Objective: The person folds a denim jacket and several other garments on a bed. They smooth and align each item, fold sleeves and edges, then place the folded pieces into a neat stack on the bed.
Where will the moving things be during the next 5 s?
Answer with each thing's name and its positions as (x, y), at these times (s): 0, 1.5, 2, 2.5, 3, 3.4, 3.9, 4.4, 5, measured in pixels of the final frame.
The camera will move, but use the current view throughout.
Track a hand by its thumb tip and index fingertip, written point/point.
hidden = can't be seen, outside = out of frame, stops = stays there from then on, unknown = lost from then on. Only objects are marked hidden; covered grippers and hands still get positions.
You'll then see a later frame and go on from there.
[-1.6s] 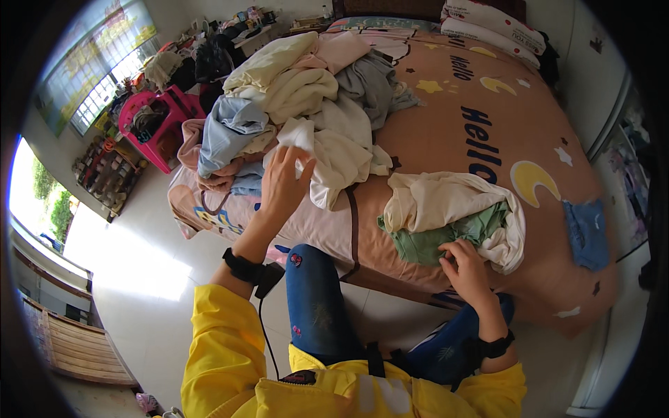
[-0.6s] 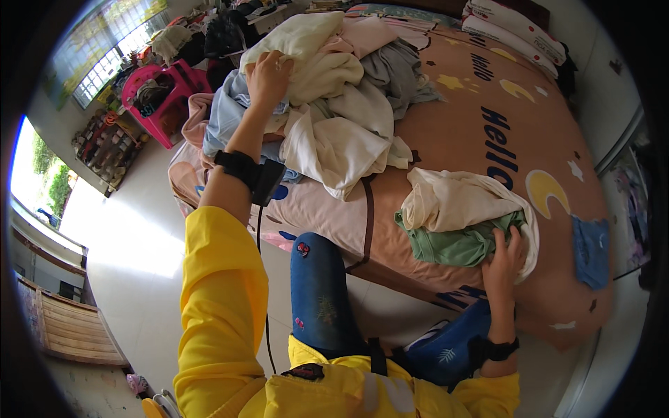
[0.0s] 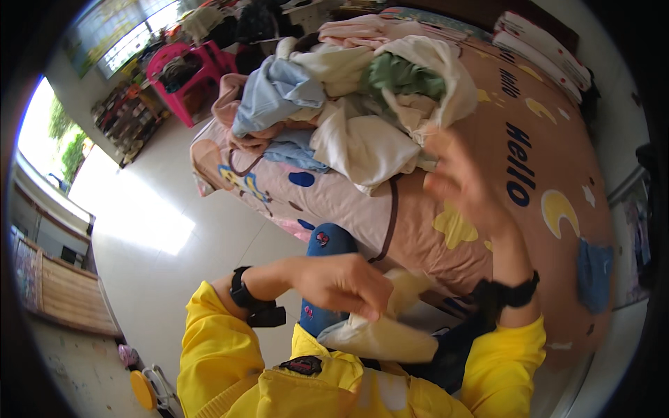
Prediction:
cream and green garment: (420, 82) (480, 155) stops
cream shirt with light blue sleeves: (382, 326) (473, 233) (466, 239) (430, 279) (428, 254) (430, 253) (430, 247) (432, 243) (429, 282)
left hand: (372, 321)/(366, 318) (410, 258)/(415, 250) (415, 253)/(425, 250) (382, 293)/(387, 238) (351, 265)/(352, 255) (351, 271)/(351, 263) (349, 276)/(351, 267) (355, 282)/(353, 275) (374, 372)/(370, 369)
right hand: (436, 192)/(432, 151) (443, 252)/(462, 223) (435, 249)/(431, 236) (382, 281)/(392, 275) (388, 373)/(392, 367) (401, 383)/(402, 380) (352, 356)/(348, 350) (356, 326)/(361, 316) (409, 304)/(417, 284)

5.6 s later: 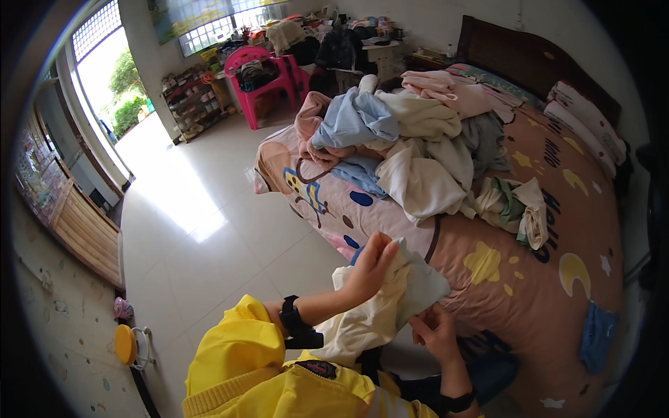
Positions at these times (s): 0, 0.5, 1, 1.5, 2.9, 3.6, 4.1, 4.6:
cream shirt with light blue sleeves: (378, 301) (364, 311) (361, 313) (358, 312) (356, 310) (367, 321) stops
left hand: (401, 248)/(398, 251) (409, 332)/(409, 319) (393, 334)/(404, 319) (395, 340)/(405, 327) (402, 337)/(421, 319) (403, 317)/(408, 318) (399, 310)/(406, 310) (399, 313)/(405, 303)
right hand: (408, 322)/(411, 321) (412, 319)/(406, 316) (397, 341)/(397, 343) (399, 341)/(396, 338) (400, 334)/(404, 332) (427, 321)/(423, 319) (427, 319)/(431, 311) (419, 326)/(421, 316)

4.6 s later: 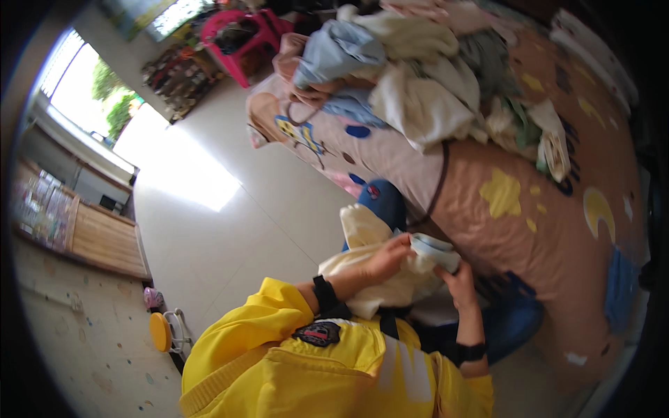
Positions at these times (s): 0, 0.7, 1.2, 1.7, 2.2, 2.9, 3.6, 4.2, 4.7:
cream shirt with light blue sleeves: (387, 263) (371, 256) (370, 254) (377, 268) (380, 268) (477, 302) (438, 288) (444, 290) (459, 276)
left hand: (415, 253)/(421, 242) (428, 279)/(420, 290) (420, 292)/(426, 288) (380, 274)/(395, 272) (375, 294)/(390, 283) (421, 327)/(455, 309) (413, 304)/(428, 295) (395, 220)/(403, 204) (384, 186)/(372, 174)
right hand: (438, 267)/(440, 255) (417, 294)/(421, 285) (419, 284)/(430, 256) (424, 290)/(427, 274) (433, 299)/(430, 285) (450, 319)/(452, 302) (446, 307)/(444, 299) (538, 336)/(551, 306) (544, 342)/(567, 335)

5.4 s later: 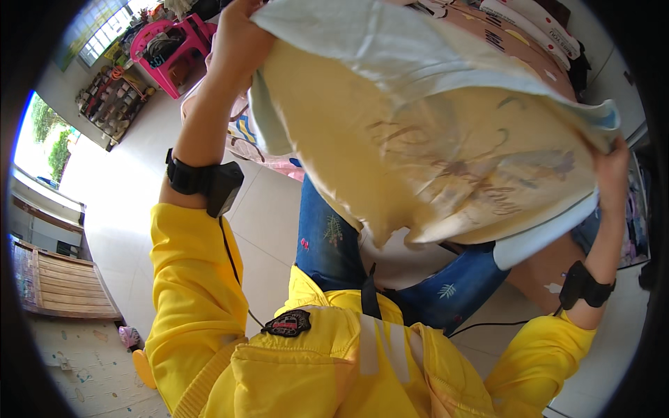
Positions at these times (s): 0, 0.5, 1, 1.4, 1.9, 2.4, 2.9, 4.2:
cream and green garment: (462, 88) (462, 88) (462, 88) (462, 88) (463, 88) (465, 89) (467, 108) (450, 150)
cream shirt with light blue sleeves: (429, 141) (391, 170) (393, 258) (403, 268) (440, 96) (406, 133) (402, 131) (391, 125)
left hand: (280, 15)/(286, 1) (304, 79)/(314, 73) (331, 245)/(321, 232) (339, 264)/(351, 253) (378, 157)/(367, 72) (383, 134)/(377, 99) (384, 136)/(376, 100) (385, 131)/(367, 96)
right hand: (582, 135)/(589, 118) (504, 209)/(508, 188) (453, 287)/(447, 268) (454, 288)/(459, 279) (509, 148)/(500, 128) (482, 93)/(482, 84) (485, 116)/(486, 114) (438, 208)/(438, 157)

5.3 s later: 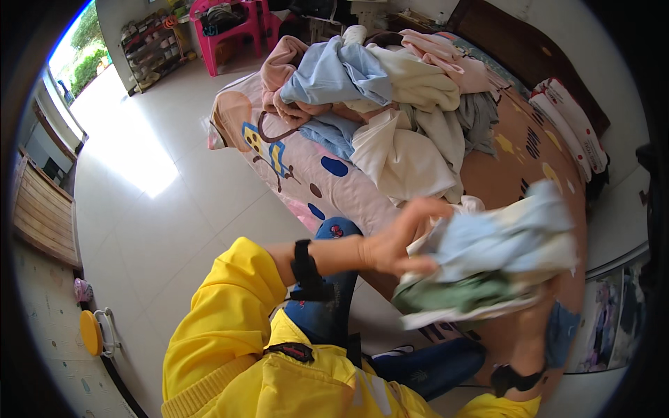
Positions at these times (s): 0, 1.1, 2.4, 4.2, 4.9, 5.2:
cream and green garment: (470, 293) (500, 197) stops
cream shirt with light blue sleeves: (497, 240) (470, 163) stops
white garment: (402, 159) (411, 240) (401, 251) (481, 312) (485, 352) (476, 312)
left hand: (432, 259)/(439, 207) (368, 237)/(363, 222) (371, 199)/(391, 197) (453, 255)/(461, 228) (477, 286)/(479, 255) (459, 223)/(458, 224)
right hand: (540, 277)/(543, 244) (421, 251)/(423, 226) (410, 245)/(419, 225) (500, 261)/(508, 251) (456, 283)/(452, 272) (450, 286)/(450, 280)

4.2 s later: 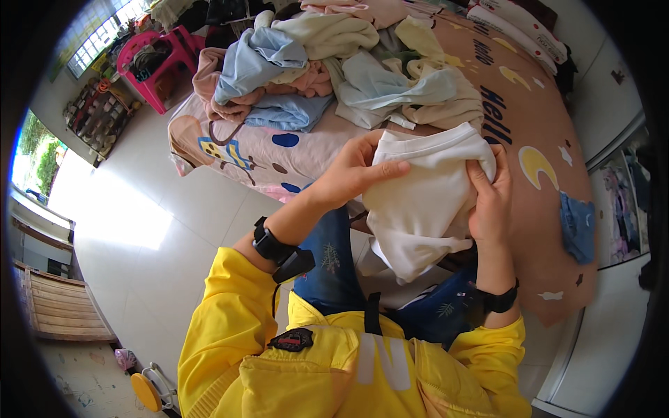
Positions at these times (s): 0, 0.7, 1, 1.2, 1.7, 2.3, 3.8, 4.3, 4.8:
white garment: (423, 199) (410, 230) (403, 202) (387, 176) (366, 168) (352, 164) (405, 228) (479, 176) (581, 151)
left hand: (410, 169)/(414, 143) (447, 189)/(438, 160) (404, 136)/(408, 140) (360, 100)/(371, 105) (306, 82)/(323, 87) (293, 85)/(311, 80) (306, 208)/(315, 182) (339, 77)/(351, 62) (469, 79)/(501, 63)
right hand: (469, 160)/(473, 147) (432, 198)/(424, 189) (431, 205)/(431, 199) (434, 210)/(434, 204) (432, 211)/(435, 196) (420, 223)/(418, 215) (569, 270)/(569, 271) (648, 190)/(649, 173) unknown

